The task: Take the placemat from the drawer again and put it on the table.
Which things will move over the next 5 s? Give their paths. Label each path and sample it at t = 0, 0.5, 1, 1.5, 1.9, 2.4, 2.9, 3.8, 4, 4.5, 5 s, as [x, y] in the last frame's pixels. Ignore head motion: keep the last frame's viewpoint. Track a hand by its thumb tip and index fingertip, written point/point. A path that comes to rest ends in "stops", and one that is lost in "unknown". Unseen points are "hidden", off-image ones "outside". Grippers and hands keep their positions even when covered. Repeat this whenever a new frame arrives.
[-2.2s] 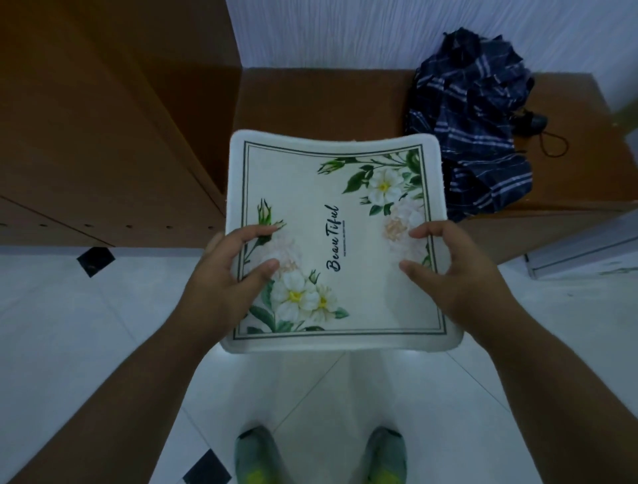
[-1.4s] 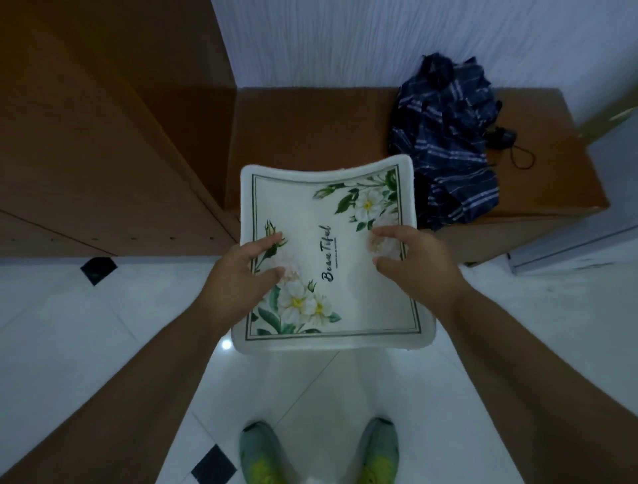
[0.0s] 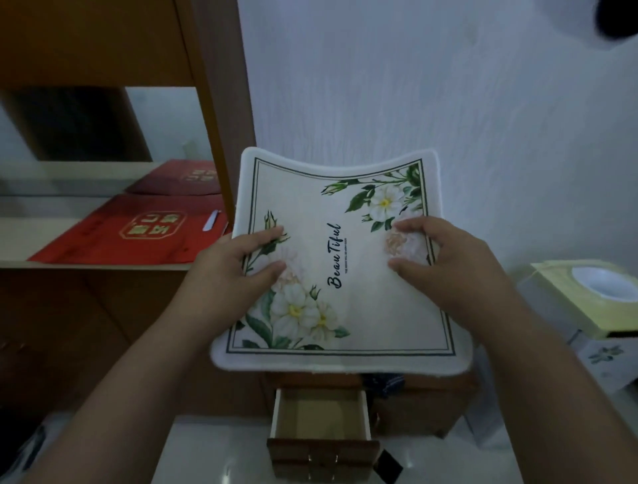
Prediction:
white floral "Beautiful" placemat: [339, 261] [282, 342] outside hidden hidden hidden hidden hidden hidden hidden hidden
left hand: [284, 263]/[282, 224] [219, 374]/[198, 328] outside unknown
right hand: [392, 261]/[399, 226] [329, 316]/[320, 280] outside unknown

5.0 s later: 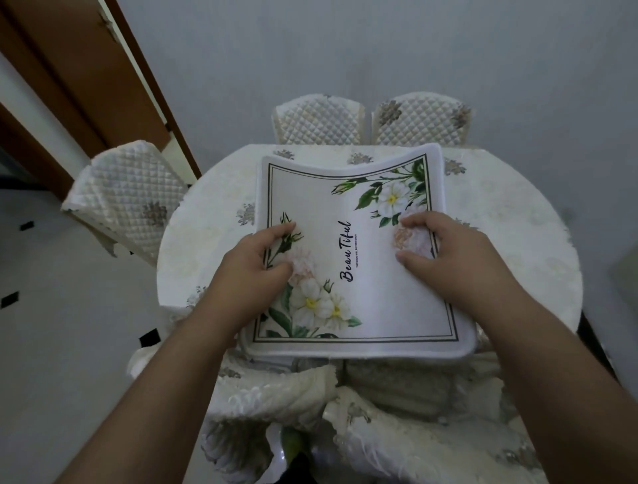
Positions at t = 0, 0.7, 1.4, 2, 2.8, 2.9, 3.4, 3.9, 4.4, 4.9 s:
white floral "Beautiful" placemat: [352, 253] [340, 184] [354, 189] [359, 206] [359, 203] [358, 203] [348, 202] [347, 201] [350, 200] [391, 179]
left hand: [289, 260]/[293, 221] [293, 194]/[306, 162] [316, 191]/[320, 178] [332, 239]/[327, 211] [331, 238]/[328, 215] [331, 237]/[328, 217] [316, 219]/[313, 211] [310, 215]/[312, 208] [311, 202]/[327, 189] [340, 177]/[352, 159]
right hand: [399, 253]/[402, 222] [383, 190]/[386, 165] [393, 191]/[390, 181] [378, 244]/[390, 216] [377, 246]/[396, 215] [375, 244]/[394, 217] [368, 242]/[383, 214] [358, 230]/[379, 218] [386, 220]/[382, 211] [442, 212]/[449, 189]

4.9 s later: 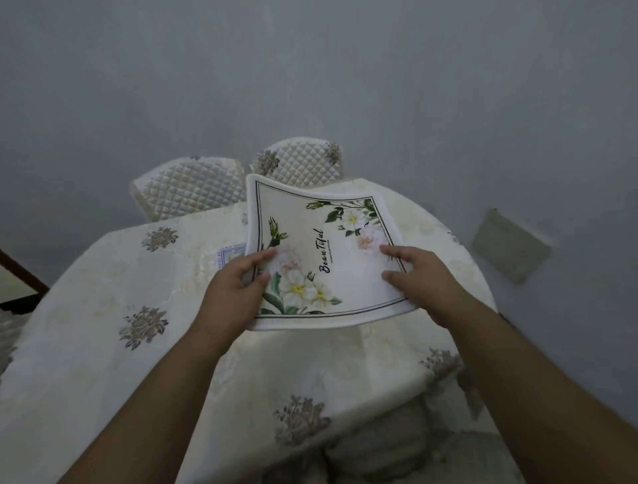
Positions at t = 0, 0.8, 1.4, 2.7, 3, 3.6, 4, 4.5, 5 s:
white floral "Beautiful" placemat: [324, 256] [492, 323] [444, 292] [396, 314] stops
left hand: [266, 272]/[275, 248] [466, 401]/[463, 351] [416, 350]/[410, 303] [371, 358]/[355, 333] [366, 368]/[354, 339] [421, 349]/[406, 326] [406, 355]/[377, 337] [397, 309]/[381, 293] [380, 289]/[366, 276]
right hand: [385, 274]/[382, 247] [634, 359]/[617, 307] [539, 310]/[525, 273] [462, 326]/[438, 310] [458, 326]/[438, 314] [430, 349]/[418, 327] [454, 339]/[448, 315] [415, 296]/[410, 276] [385, 289]/[383, 271]

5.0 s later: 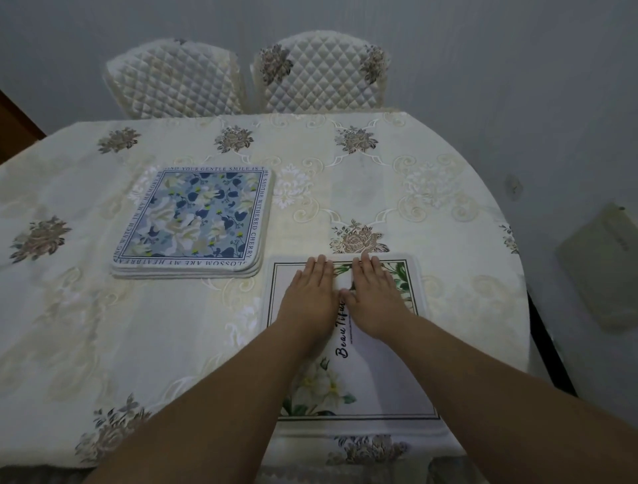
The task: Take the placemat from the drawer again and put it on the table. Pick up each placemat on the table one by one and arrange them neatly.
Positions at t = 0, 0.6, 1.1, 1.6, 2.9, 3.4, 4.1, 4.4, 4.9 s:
blue floral placemat: [195, 216] [195, 216] [195, 216] [198, 215] [292, 291] outside hidden hidden hidden
left hand: [336, 286]/[327, 257] [313, 290]/[292, 260] [220, 276]/[215, 248] [213, 260]/[220, 255] [154, 282]/[184, 248] outside unknown
right hand: [345, 287]/[359, 257] [369, 281]/[396, 254] [250, 260]/[263, 245] [234, 268]/[243, 254] [358, 344]/[368, 274] unknown

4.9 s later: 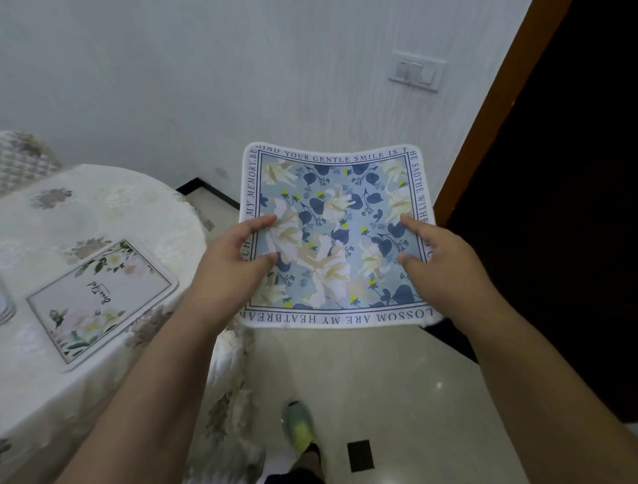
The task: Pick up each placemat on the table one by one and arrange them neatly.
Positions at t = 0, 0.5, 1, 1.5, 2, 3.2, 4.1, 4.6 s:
blue floral placemat: [336, 236] [276, 142] [258, 118] [265, 102] [260, 88] [154, 67] [107, 63] [53, 60]
left hand: [277, 251]/[275, 215] [236, 167]/[232, 138] [223, 141]/[217, 116] [242, 120]/[231, 97] [240, 103]/[231, 82] [136, 77]/[125, 60] [98, 70]/[83, 57] [43, 66]/[26, 53]
right hand: [403, 249]/[403, 211] [331, 154]/[330, 126] [301, 121]/[297, 98] [301, 98]/[292, 79] [293, 84]/[284, 67] [183, 61]/[173, 47] [133, 52]/[121, 42] [80, 47]/[64, 37]

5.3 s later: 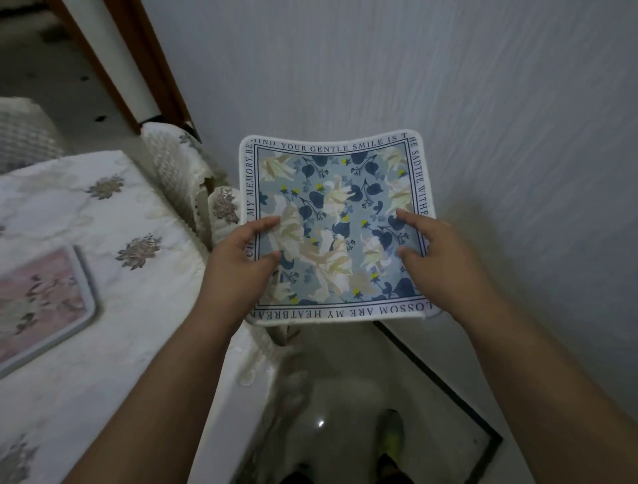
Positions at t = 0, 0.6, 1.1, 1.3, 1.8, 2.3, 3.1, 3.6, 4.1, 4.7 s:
blue floral placemat: [336, 228] [315, 192] [245, 166] [206, 156] [98, 215] [78, 321] [162, 353] [171, 363] [169, 362] [167, 359]
left hand: [280, 250]/[278, 216] [271, 232]/[260, 200] [217, 207]/[197, 181] [180, 197]/[157, 172] [85, 266]/[42, 249] [107, 370]/[54, 383] [218, 391]/[186, 406] [237, 397]/[205, 416] [236, 397]/[205, 417] [212, 329]/[187, 347]
right hand: [403, 243]/[399, 207] [371, 186]/[357, 158] [294, 150]/[275, 130] [252, 139]/[233, 120] [148, 183]/[118, 174] [103, 270]/[65, 279] [173, 291]/[147, 321] [181, 296]/[165, 313] [175, 296]/[158, 312] [210, 321]/[183, 335]

